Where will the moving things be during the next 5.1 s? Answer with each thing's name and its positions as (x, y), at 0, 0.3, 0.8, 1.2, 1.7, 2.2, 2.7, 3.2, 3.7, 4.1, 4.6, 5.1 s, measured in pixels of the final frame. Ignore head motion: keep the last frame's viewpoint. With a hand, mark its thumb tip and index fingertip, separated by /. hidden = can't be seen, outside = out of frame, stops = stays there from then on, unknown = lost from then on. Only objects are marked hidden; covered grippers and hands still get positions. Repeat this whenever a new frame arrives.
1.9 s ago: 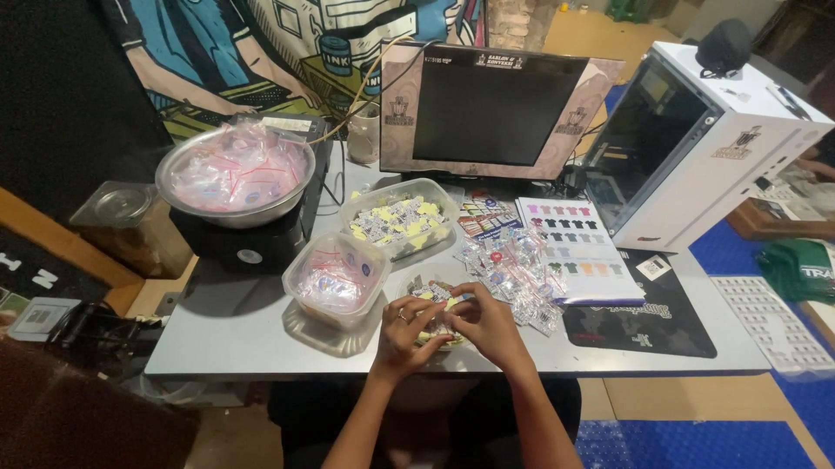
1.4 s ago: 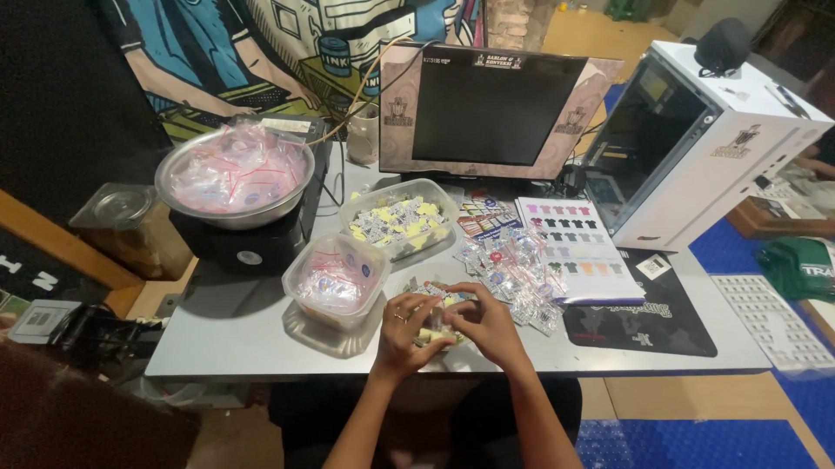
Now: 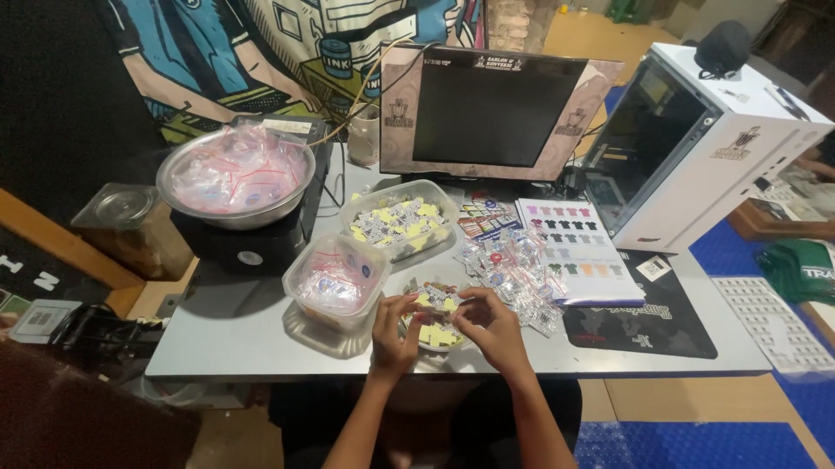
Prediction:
small black-and-white sticker: hidden hidden hidden hidden hidden (449, 305) (447, 310) (444, 318) (441, 321) hidden hidden hidden
left hand: (422, 313)/(417, 297) (434, 317)/(425, 298) (432, 318)/(432, 303) (450, 344)/(439, 311) (433, 326)/(419, 301) (441, 322)/(425, 300) (449, 328)/(433, 303) (452, 335)/(440, 305) (452, 337)/(441, 307) (455, 340)/(448, 309) (457, 340)/(447, 307) (432, 318)/(427, 300)
right hand: (453, 322)/(458, 296) (451, 327)/(456, 298) (453, 325)/(456, 297) (442, 327)/(441, 296) (448, 319)/(450, 306) (458, 297)/(456, 293) (453, 307)/(452, 296) (452, 318)/(449, 309) (450, 320)/(460, 275) (447, 327)/(456, 284) (454, 328)/(455, 288) (453, 320)/(461, 291)

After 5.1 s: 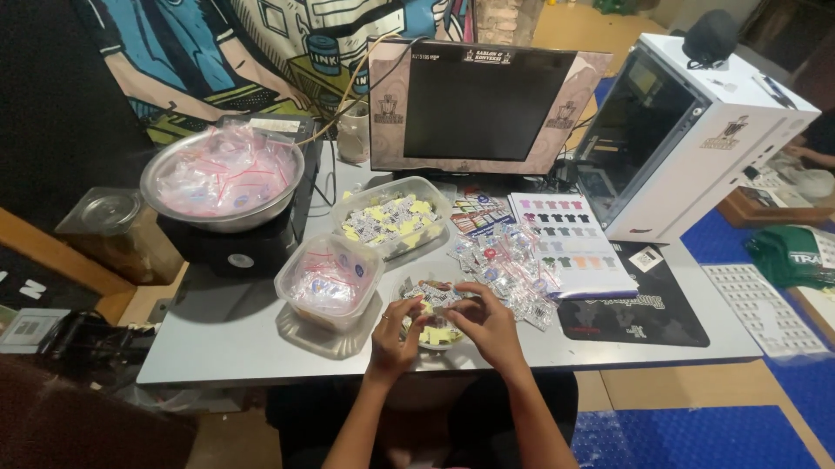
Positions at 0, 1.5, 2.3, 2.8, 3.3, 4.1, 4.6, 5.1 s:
left hand: (426, 316)/(420, 298) (424, 315)/(411, 297) (424, 314)/(411, 299) (426, 315)/(421, 302) (449, 339)/(434, 307) (434, 330)/(419, 306) (435, 331)/(416, 305) (445, 328)/(427, 301)
right hand: (447, 318)/(454, 288) (446, 316)/(456, 293) (445, 324)/(455, 295) (444, 321)/(453, 296) (443, 323)/(449, 297) (452, 315)/(455, 305) (453, 316)/(458, 309) (455, 320)/(459, 313)

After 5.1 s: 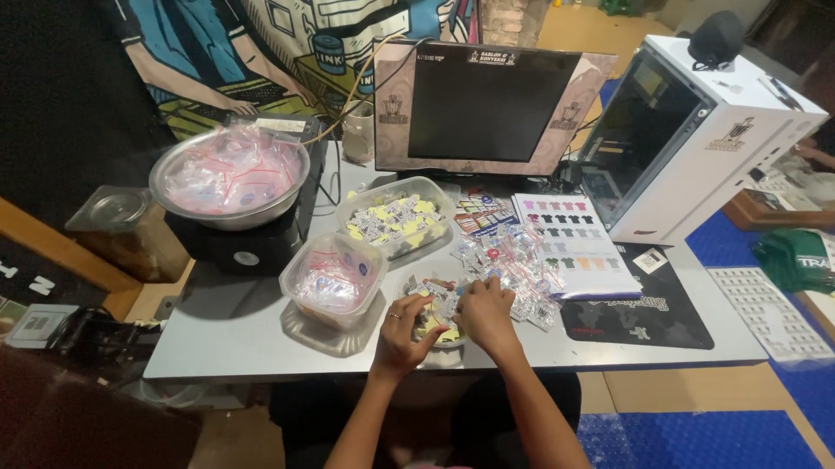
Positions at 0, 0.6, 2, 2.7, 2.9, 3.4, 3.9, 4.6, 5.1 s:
small black-and-white sticker: hidden (448, 296) (453, 308) (446, 315) (445, 315) (443, 317) hidden hidden hidden
left hand: (449, 327)/(431, 300) (448, 324)/(429, 299) (448, 326)/(435, 300) (449, 328)/(439, 303) (456, 337)/(443, 302) (452, 334)/(444, 305) (454, 334)/(443, 303) (424, 319)/(422, 306) (423, 318)/(419, 309)
right hand: (459, 319)/(463, 313) (459, 310)/(455, 303) (469, 311)/(464, 307) (452, 314)/(451, 307) (452, 311)/(450, 306) (451, 316)/(451, 307) (440, 320)/(444, 297) (451, 311)/(458, 291) (449, 310)/(457, 296)

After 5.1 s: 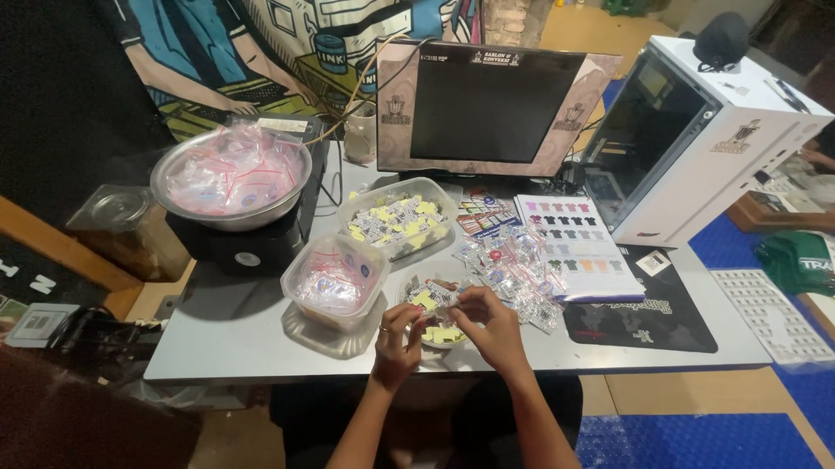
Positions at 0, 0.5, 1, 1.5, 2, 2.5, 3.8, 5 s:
left hand: (425, 321)/(420, 312) (432, 326)/(422, 308) (431, 327)/(424, 306) (427, 323)/(420, 303) (424, 317)/(411, 298) (425, 316)/(411, 296) (425, 317)/(423, 313) (436, 325)/(429, 310)
right hand: (451, 314)/(459, 299) (444, 328)/(455, 308) (457, 322)/(463, 300) (455, 323)/(455, 303) (458, 316)/(460, 298) (460, 316)/(464, 299) (454, 320)/(452, 309) (453, 322)/(452, 316)

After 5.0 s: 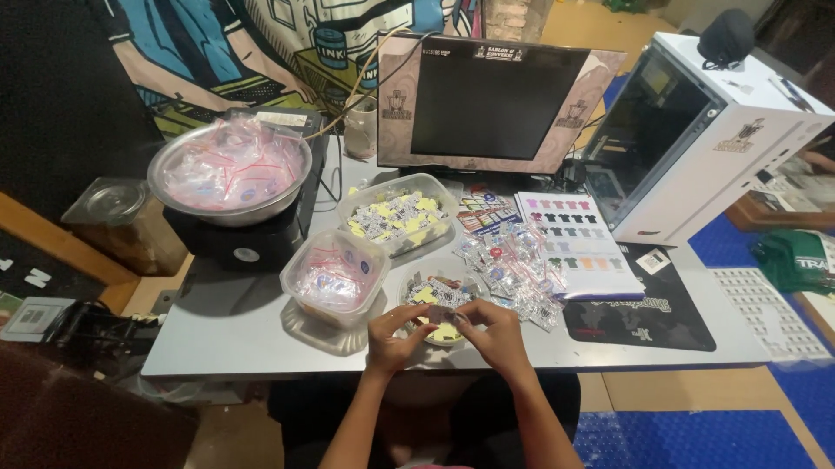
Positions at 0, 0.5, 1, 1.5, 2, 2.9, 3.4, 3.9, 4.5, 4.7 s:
left hand: (438, 322)/(431, 307) (439, 322)/(435, 311) (438, 322)/(437, 310) (436, 320)/(437, 316) (437, 317)/(438, 316) (442, 325)/(444, 321) (447, 326)/(444, 309) (447, 329)/(447, 308) (442, 325)/(440, 304) (442, 327)/(439, 309)

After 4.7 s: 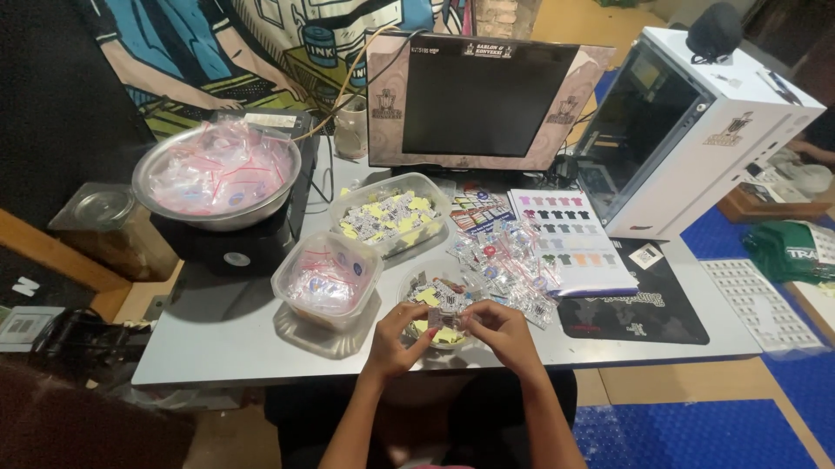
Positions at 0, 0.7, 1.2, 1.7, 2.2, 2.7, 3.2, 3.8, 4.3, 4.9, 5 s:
small clear zip bag: (442, 319) (435, 312) (425, 308) (427, 315) (433, 314) (521, 257) hidden hidden hidden hidden hidden
left hand: (436, 328)/(433, 311) (414, 313)/(412, 315) (417, 309)/(412, 298) (419, 312)/(417, 316) (429, 321)/(424, 308) (431, 310)/(424, 297) (427, 306)/(425, 298) (405, 314)/(423, 295) (406, 317)/(417, 312) (370, 289)/(365, 285) (363, 286)/(359, 283)
right hand: (459, 324)/(459, 315) (446, 328)/(453, 293) (437, 312)/(445, 297) (435, 317)/(439, 312) (443, 315)/(447, 313) (519, 262)/(528, 246) (470, 295)/(486, 259) (488, 282)/(495, 256) (471, 297)/(462, 280) (463, 305)/(452, 284) (463, 306)/(452, 286)

